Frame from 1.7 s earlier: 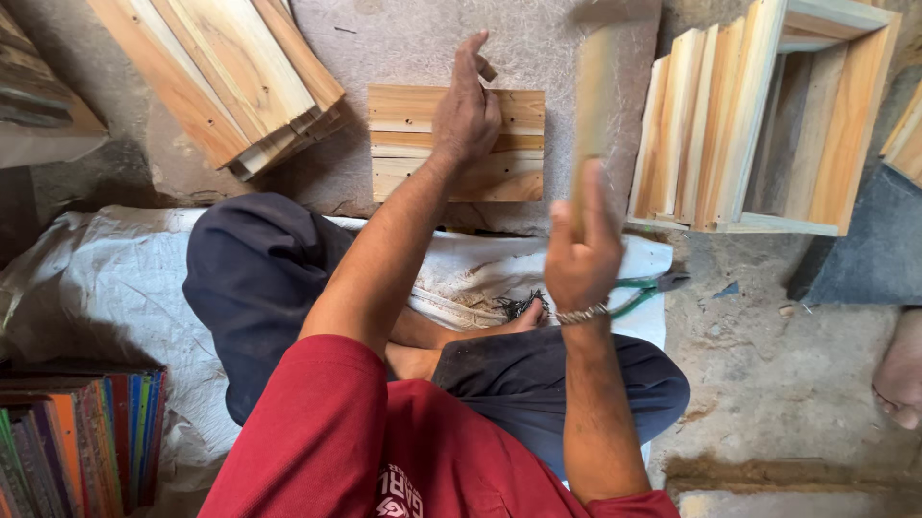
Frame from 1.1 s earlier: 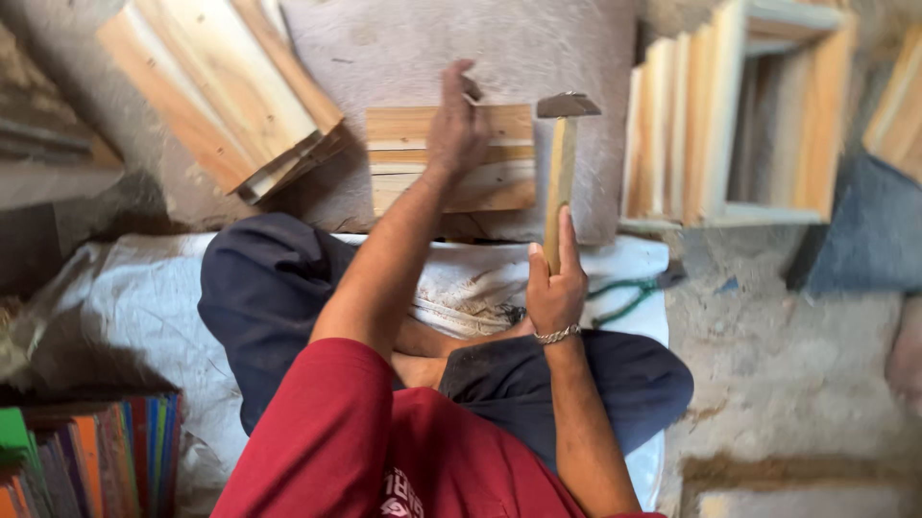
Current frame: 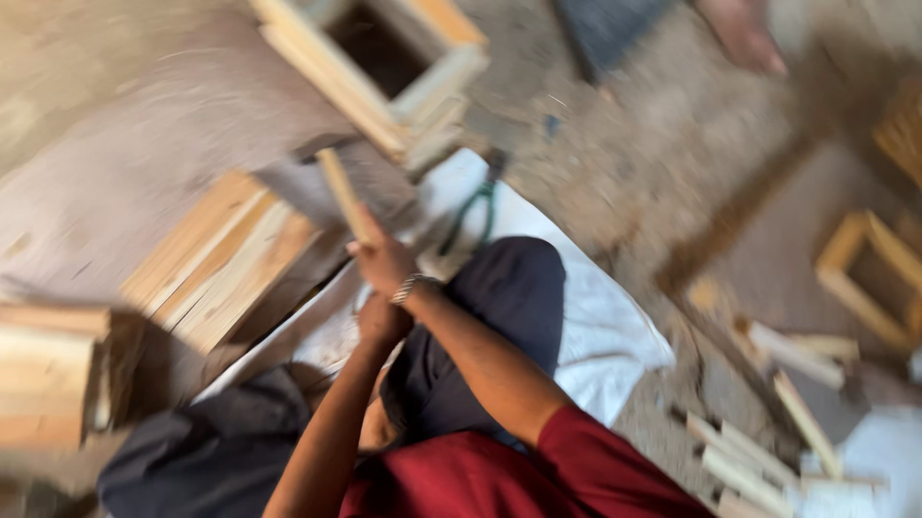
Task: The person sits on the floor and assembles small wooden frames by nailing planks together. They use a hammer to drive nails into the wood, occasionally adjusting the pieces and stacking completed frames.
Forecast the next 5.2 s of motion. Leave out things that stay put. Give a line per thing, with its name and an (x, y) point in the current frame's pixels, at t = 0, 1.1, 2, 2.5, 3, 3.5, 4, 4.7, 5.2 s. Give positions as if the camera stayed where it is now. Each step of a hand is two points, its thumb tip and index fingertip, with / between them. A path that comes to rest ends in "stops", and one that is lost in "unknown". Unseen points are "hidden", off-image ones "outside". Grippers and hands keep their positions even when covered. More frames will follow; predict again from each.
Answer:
hammer with wooden handle: (343, 194) (364, 177) (364, 177) (364, 177) (364, 177) (359, 181) (219, 244) (190, 241) (188, 257)
shallow wooden box with striped plank bottom: (219, 262) (219, 262) (219, 262) (229, 239) (226, 234) (225, 237) stops
left hand: (409, 312)/(404, 310) (347, 308)/(354, 306) (248, 285)/(251, 280) (138, 235)/(125, 231) (148, 233)/(144, 230) (148, 235)/(142, 232) (161, 236)/(98, 231) (166, 237)/(92, 237) (152, 258)/(87, 249)
right hand: (353, 248)/(363, 206) (352, 294)/(346, 279) (292, 290)/(293, 289) (188, 226)/(186, 217) (269, 218)/(259, 188) (344, 234)/(349, 223) (245, 310)/(210, 270) (218, 307)/(171, 272) (211, 305)/(163, 272)

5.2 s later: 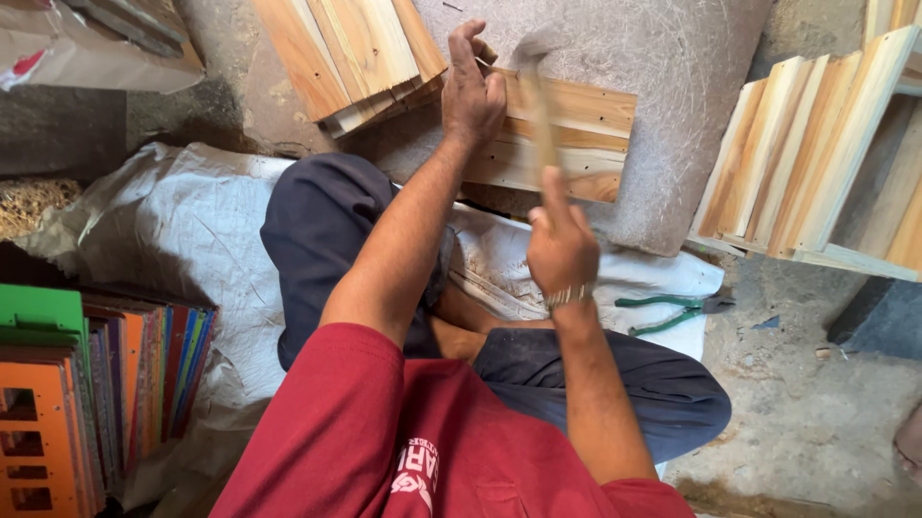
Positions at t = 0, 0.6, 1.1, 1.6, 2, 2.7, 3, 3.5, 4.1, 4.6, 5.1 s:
hammer with wooden handle: (542, 127) (555, 121) (585, 184) (628, 235) (631, 229) (625, 216) (628, 234) (630, 240) (613, 247) (624, 228) (646, 240)
shallow wooden box with striped plank bottom: (547, 135) (545, 133) (539, 146) (548, 148) (591, 146) outside hidden hidden hidden hidden hidden
wooden plank panel with brown center stripe: (339, 43) (339, 43) (339, 43) (339, 43) (339, 43) (339, 43) (339, 43) (323, 24) (315, 32) (425, 56) (520, 182)
left hand: (488, 78)/(477, 21) (485, 77)/(478, 31) (483, 79)/(473, 36) (491, 163)/(457, 140) (544, 143)/(542, 148) (507, 57)/(537, 26) outside (383, 81)/(282, 10) (328, 69)/(275, 62) (394, 84)/(366, 51) (474, 220)/(496, 176)
right hand: (548, 195)/(576, 147) (540, 208)/(565, 162) (558, 259)/(595, 221) (588, 286)/(632, 257) (587, 279)/(624, 253) (585, 261)/(619, 235) (587, 277)/(623, 251) (591, 272)/(629, 244) (568, 279)/(605, 255) (586, 262)/(608, 246) (601, 263)/(621, 250)

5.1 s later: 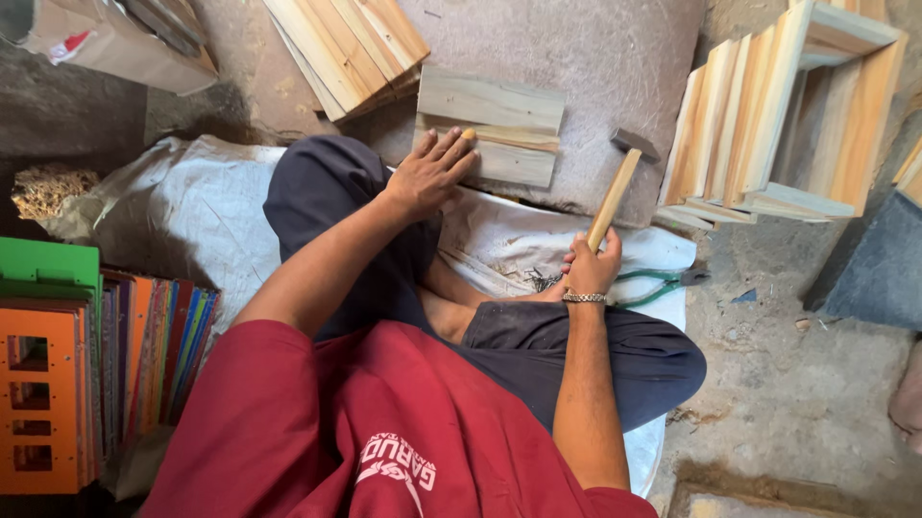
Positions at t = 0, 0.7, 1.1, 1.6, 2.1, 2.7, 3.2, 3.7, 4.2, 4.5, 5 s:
wooden plank panel with brown center stripe: (488, 129) (489, 121) (468, 144) (467, 139) (475, 134) (382, 168) (400, 161) (447, 142) (527, 103) (539, 99) (563, 106)
open rectangular wooden frame: (821, 108) (821, 108) (821, 108) (803, 117) (660, 120) (567, 170) (523, 149) (511, 147) (511, 147) (509, 149) (499, 147)
left hand: (459, 189)/(475, 147) (442, 118)/(428, 114) (420, 130)/(417, 133) (421, 127)/(425, 132) (422, 119)/(427, 127) (289, 161)/(300, 154) (309, 163)/(318, 162) (357, 148)/(367, 145) (446, 125)/(413, 97) (453, 126)/(436, 92) (464, 115)/(455, 82)
right hand: (579, 231)/(597, 220) (569, 235)/(600, 222) (716, 180)/(787, 164) (739, 188)/(767, 179) (613, 223)/(634, 217) (657, 176)/(631, 191) (620, 96)/(584, 115) (616, 94)/(600, 116) (568, 172)/(592, 158) (535, 186)/(581, 157) (558, 186)/(581, 155)

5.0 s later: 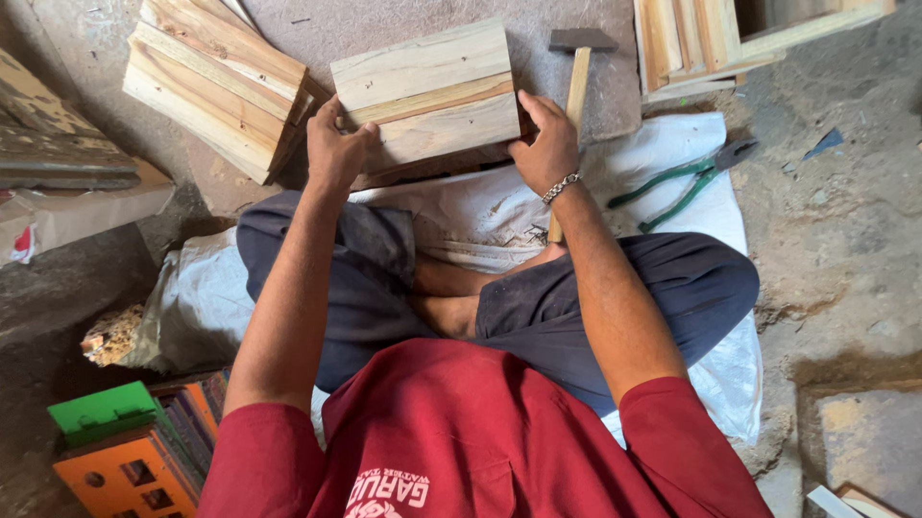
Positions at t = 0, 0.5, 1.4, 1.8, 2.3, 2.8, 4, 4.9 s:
wooden plank panel with brown center stripe: (426, 95) (427, 94) (436, 80) (448, 79) (448, 73) (443, 64) (433, 82) (223, 96)
open rectangular wooden frame: (436, 127) (438, 121) (448, 106) (463, 100) (467, 89) (460, 83) (439, 119) (425, 90)
left hand: (372, 127)/(348, 94) (379, 116)/(368, 110) (390, 127)/(380, 119) (464, 86)/(418, 19) (501, 41)/outside (497, 37)/outside (373, 145)/(355, 128) (188, 156)/(159, 142)
right hand: (513, 141)/(522, 91) (505, 139)/(527, 87) (505, 136)/(540, 81) (502, 133)/(542, 82) (513, 129)/(548, 81) (511, 124)/(549, 76) (503, 137)/(535, 97) (547, 171)/(566, 131)

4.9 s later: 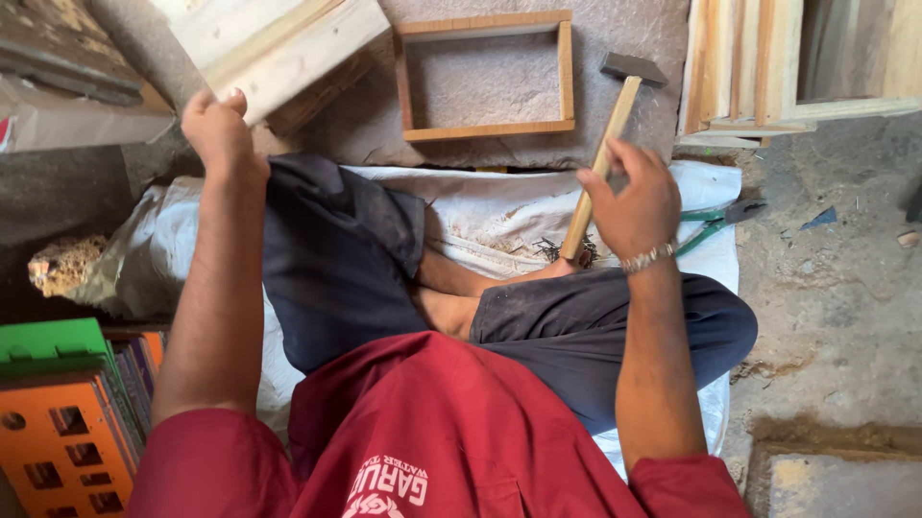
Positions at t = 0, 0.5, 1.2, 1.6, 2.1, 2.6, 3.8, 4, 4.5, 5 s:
hammer with wooden handle: (605, 155) (605, 148) (612, 161) (841, 96) (616, 118) (639, 107) (685, 109) (685, 109) (670, 93) (648, 122)
wooden plank panel with brown center stripe: (277, 40) (298, 49) stops
open rectangular wooden frame: (484, 76) (484, 79) (471, 80) (466, 86) (465, 84) (472, 78) (539, 35) (528, 45) (496, 68) (487, 79)
left hand: (229, 86)/(202, 66) (455, 42)/(451, 8) (451, 67)/(449, 46) (450, 63)/(445, 58) (449, 59)/(446, 57) (460, 88)/(451, 44) (582, 77)/(585, 12) (573, 83)/(573, 22) (573, 87)/(553, 37) (565, 83)/(559, 44)
right hand: (581, 181)/(608, 147) (569, 177)/(619, 153) (585, 200)/(630, 149) (662, 198)/(743, 170) (607, 196)/(632, 132) (613, 144)/(656, 87) (542, 56)/(553, 33) (543, 56)/(549, 34) (621, 141)/(656, 96) (620, 165)/(644, 137)

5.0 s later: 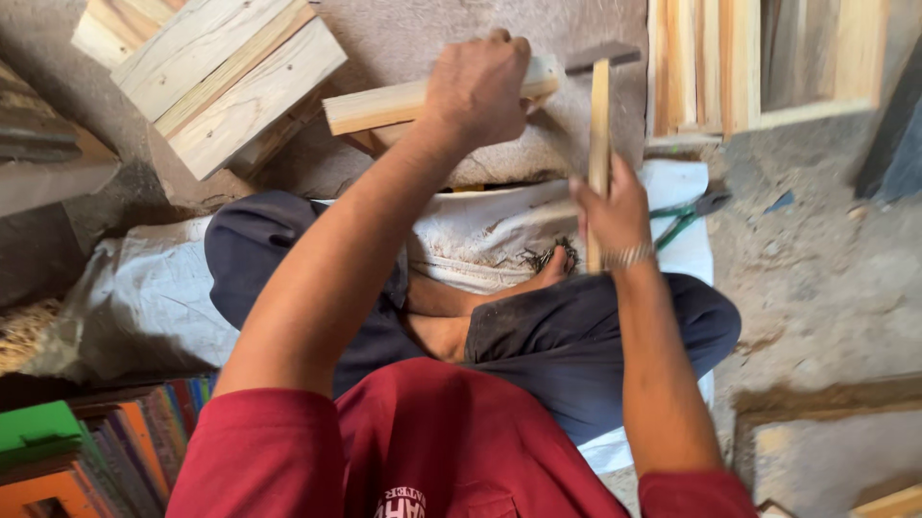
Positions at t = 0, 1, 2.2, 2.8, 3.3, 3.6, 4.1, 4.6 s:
hammer with wooden handle: (599, 144) (615, 136) (466, 173) (391, 153) (440, 177) (590, 181) (621, 130) (628, 128)
open rectangular wooden frame: (439, 104) (449, 99) (453, 96) (448, 93) (461, 86) (451, 78) (463, 116) (471, 96)
left hand: (518, 105)/(510, 66) (530, 91)/(519, 73) (381, 103)/(361, 91) (387, 104)/(363, 88) (391, 102)/(372, 85) (392, 95)/(398, 100) (404, 114)/(365, 104) (389, 107)/(368, 87)
right hand: (574, 184)/(594, 154) (590, 226)/(621, 169) (485, 251)/(477, 192) (419, 237)/(404, 175) (451, 261)/(454, 205) (567, 218)/(601, 176) (586, 177)/(618, 132) (544, 162)/(544, 133)

